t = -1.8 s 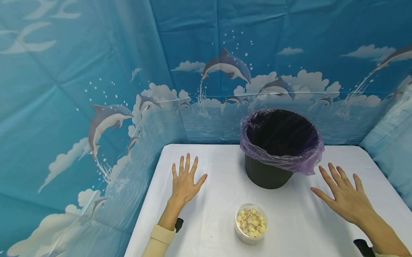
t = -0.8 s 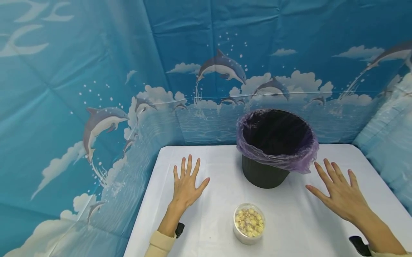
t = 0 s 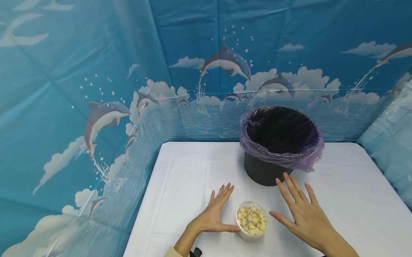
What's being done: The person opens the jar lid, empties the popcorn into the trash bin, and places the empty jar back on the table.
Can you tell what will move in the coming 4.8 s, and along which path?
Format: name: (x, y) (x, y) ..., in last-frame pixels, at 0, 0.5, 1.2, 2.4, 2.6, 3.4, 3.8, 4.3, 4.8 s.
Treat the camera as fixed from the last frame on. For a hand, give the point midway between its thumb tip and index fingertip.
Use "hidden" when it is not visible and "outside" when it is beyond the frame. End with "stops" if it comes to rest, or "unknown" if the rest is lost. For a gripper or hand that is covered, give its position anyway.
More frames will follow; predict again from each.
clear plastic jar: (251, 222) (251, 222) (247, 212) (242, 215) (243, 195) (238, 188) (238, 201) (235, 208) (224, 203)
clear round jar lid: (252, 218) (252, 218) (250, 208) (246, 216) (248, 192) (243, 186) (241, 201) (252, 203) (292, 198)
yellow popcorn: (252, 219) (252, 219) (247, 210) (242, 214) (244, 192) (239, 187) (238, 201) (234, 208) (224, 202)
left hand: (242, 206) (249, 214) (257, 210) (249, 217) (258, 191) (253, 187) (251, 204) (241, 210) (232, 203)
right hand: (279, 196) (248, 214) (242, 206) (234, 227) (237, 201) (236, 182) (233, 212) (245, 220) (283, 198)

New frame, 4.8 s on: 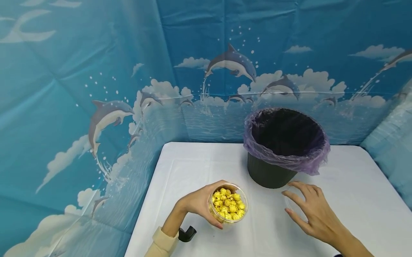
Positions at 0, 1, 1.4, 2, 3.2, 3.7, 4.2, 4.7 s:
clear plastic jar: (228, 206) (226, 207) (226, 208) (226, 208) (213, 212) (213, 212) (217, 167) (232, 121)
clear round jar lid: (299, 201) (300, 209) (301, 209) (302, 210) (307, 216) stops
yellow popcorn: (228, 204) (226, 206) (226, 206) (226, 207) (213, 210) (214, 211) (217, 166) (231, 122)
left hand: (236, 206) (233, 208) (234, 208) (233, 209) (222, 212) (223, 210) (226, 166) (238, 122)
right hand: (289, 201) (295, 205) (295, 208) (293, 210) (315, 115) (308, 123) stops

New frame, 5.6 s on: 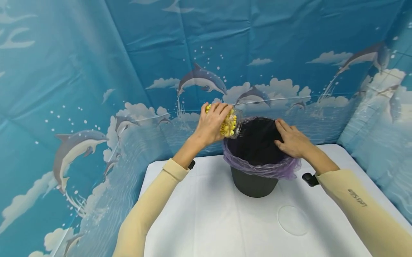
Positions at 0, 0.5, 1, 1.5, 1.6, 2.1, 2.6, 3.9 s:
yellow popcorn: (226, 124) (229, 126) (230, 127) (233, 131) (226, 121) (239, 138) (244, 154) (256, 164)
left hand: (236, 122) (239, 121) (242, 120) (244, 121) (244, 121) (246, 120) (246, 119) (240, 124)

